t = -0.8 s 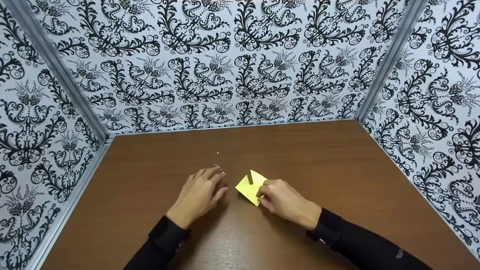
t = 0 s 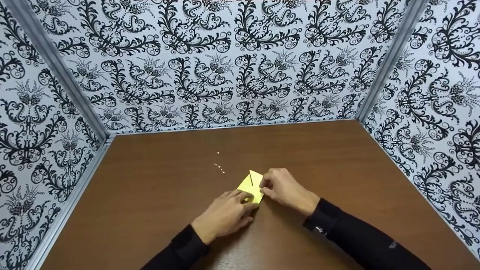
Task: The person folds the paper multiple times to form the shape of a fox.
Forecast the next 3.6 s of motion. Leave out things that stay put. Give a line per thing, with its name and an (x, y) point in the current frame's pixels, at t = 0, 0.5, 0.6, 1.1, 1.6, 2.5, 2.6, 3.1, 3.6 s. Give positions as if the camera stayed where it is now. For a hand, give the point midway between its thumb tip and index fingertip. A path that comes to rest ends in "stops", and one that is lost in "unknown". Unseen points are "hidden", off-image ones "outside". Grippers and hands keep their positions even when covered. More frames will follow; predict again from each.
left hand: (257, 213) (257, 215) (257, 214) (254, 214) (255, 213) (249, 199) (251, 201) (251, 204) (236, 197)
right hand: (263, 191) (261, 200) (261, 199) (267, 187) (270, 182) (262, 196) stops

